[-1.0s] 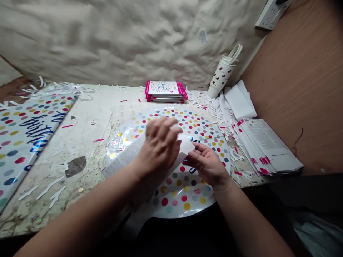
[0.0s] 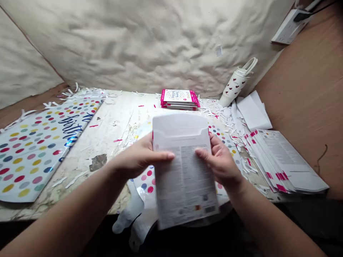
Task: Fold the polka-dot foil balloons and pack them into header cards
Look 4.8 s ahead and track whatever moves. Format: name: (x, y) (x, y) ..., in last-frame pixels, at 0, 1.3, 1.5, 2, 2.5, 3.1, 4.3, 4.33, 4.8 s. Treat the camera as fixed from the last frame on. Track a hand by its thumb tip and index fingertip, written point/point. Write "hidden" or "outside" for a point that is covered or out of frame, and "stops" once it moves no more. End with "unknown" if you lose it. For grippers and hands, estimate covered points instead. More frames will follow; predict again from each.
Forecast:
pink and white header card sleeve: (184, 170) (201, 197) (201, 199) (199, 194) (203, 202) (201, 194) (200, 188) (199, 188) (200, 193)
left hand: (173, 154)/(177, 140) (189, 174)/(185, 190) (189, 173)/(187, 189) (186, 174)/(185, 187) (192, 178)/(191, 195) (190, 176)/(190, 191) (189, 172)/(188, 190) (190, 172)/(189, 191) (192, 176)/(191, 197)
right hand: (198, 151)/(195, 137) (195, 166)/(192, 169) (197, 168)/(193, 171) (222, 153)/(222, 157) (200, 176)/(197, 181) (204, 163)/(202, 164) (215, 163)/(210, 161) (207, 167)/(201, 167) (206, 164)/(207, 170)

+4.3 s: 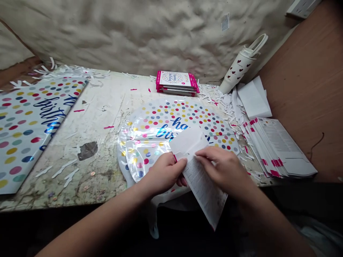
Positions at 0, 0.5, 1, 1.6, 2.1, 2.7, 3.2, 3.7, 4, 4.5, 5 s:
pink and white header card sleeve: (200, 177) (201, 181) (188, 141) (176, 142) (176, 135) (178, 140) (178, 149) (221, 135) (176, 72) (177, 78) (177, 78)
polka-dot foil birthday balloon: (178, 140) (178, 140) (178, 140) (178, 140) (178, 140) (178, 140) (178, 140) (178, 140) (178, 140) (178, 140) (185, 141)
left hand: (189, 160)/(188, 179) (192, 164)/(190, 185) (169, 156)/(167, 140) (168, 168)/(168, 168) (160, 157)/(158, 165) (166, 153)/(168, 155) (164, 152)/(163, 150) (194, 139)/(202, 125) (175, 82)/(183, 77) (194, 136)/(194, 138) (188, 177)/(181, 181)
right hand: (207, 155)/(201, 155) (206, 152)/(206, 157) (197, 153)/(183, 140) (188, 169)/(188, 171) (184, 158)/(176, 150) (181, 169)/(175, 160) (194, 167)/(198, 172) (257, 130)/(246, 117) (255, 140)/(248, 131) (219, 186)/(206, 178) (211, 208)/(201, 184)

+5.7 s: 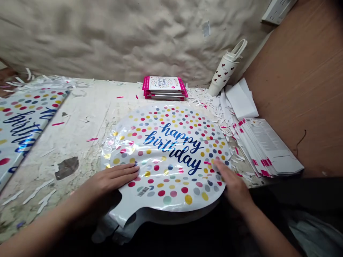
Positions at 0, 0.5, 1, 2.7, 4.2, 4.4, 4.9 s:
polka-dot foil birthday balloon: (169, 148) (171, 152) (170, 129) (149, 132) (166, 168) stops
left hand: (121, 184)/(142, 175) (119, 172)/(137, 159) (127, 134)/(125, 140) (162, 178)/(164, 170) (173, 162)/(184, 151) (181, 167)/(188, 147) (175, 167)/(183, 145)
right hand: (222, 179)/(214, 162) (226, 164)/(224, 146) (222, 131)/(219, 136) (139, 158)/(121, 141) (184, 192)/(172, 190) (200, 180)/(187, 171) (204, 151)/(192, 146)

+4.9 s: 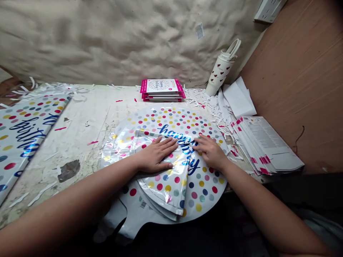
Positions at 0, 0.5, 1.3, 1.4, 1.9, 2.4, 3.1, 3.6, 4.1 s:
polka-dot foil birthday balloon: (167, 170) (166, 169) (162, 168) (161, 169) (159, 167) (153, 163) (151, 157) (160, 178) (173, 176)
left hand: (173, 168)/(180, 146) (170, 153)/(173, 136) (179, 153)/(184, 142) (179, 154)/(186, 143) (179, 155)/(185, 145) (149, 162)/(155, 146) (156, 190)/(156, 166) (153, 183)/(165, 167) (151, 182)/(157, 181)
right hand: (202, 151)/(190, 146) (192, 148)/(187, 140) (191, 191)/(181, 171) (191, 213)/(178, 187) (182, 180)/(174, 178) (184, 164)/(182, 172) (171, 169)/(164, 159) (185, 178)/(192, 156) (180, 175)/(174, 174)

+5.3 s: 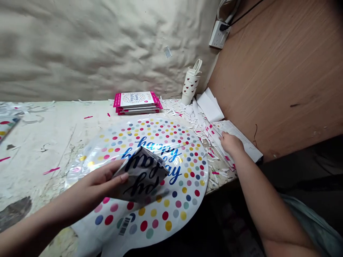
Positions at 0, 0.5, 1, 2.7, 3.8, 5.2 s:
polka-dot foil birthday balloon: (140, 175) (158, 208) (182, 161) (152, 155) hidden hidden
pink and white header card sleeve: (238, 141) (146, 173) (140, 200) (154, 154) (156, 197) (156, 171)
left hand: (129, 174)/(139, 165) (132, 206)/(145, 195) (135, 203)/(135, 205) (132, 173)/(122, 143) (139, 182)/(135, 194) (130, 197)/(122, 174)
right hand: (221, 136)/(224, 131) (157, 201)/(148, 193) (187, 162)/(189, 162) (168, 164)/(168, 148) (164, 147)/(164, 151) (157, 188)/(140, 174)

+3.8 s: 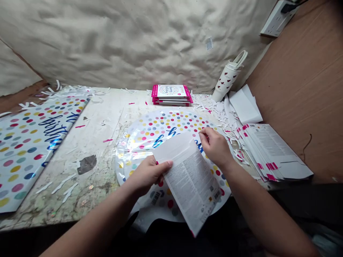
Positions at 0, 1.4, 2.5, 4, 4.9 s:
pink and white header card sleeve: (189, 180) (188, 157) (174, 154) (176, 142) (171, 86)
left hand: (175, 163)/(170, 173) (167, 173)/(162, 153) (166, 173)/(162, 170) (166, 163)/(167, 159) (173, 94)/(176, 95)
right hand: (198, 137)/(197, 142) (188, 173)/(176, 156) (184, 182)/(172, 171) (204, 168)/(207, 145) (208, 203)/(201, 188)

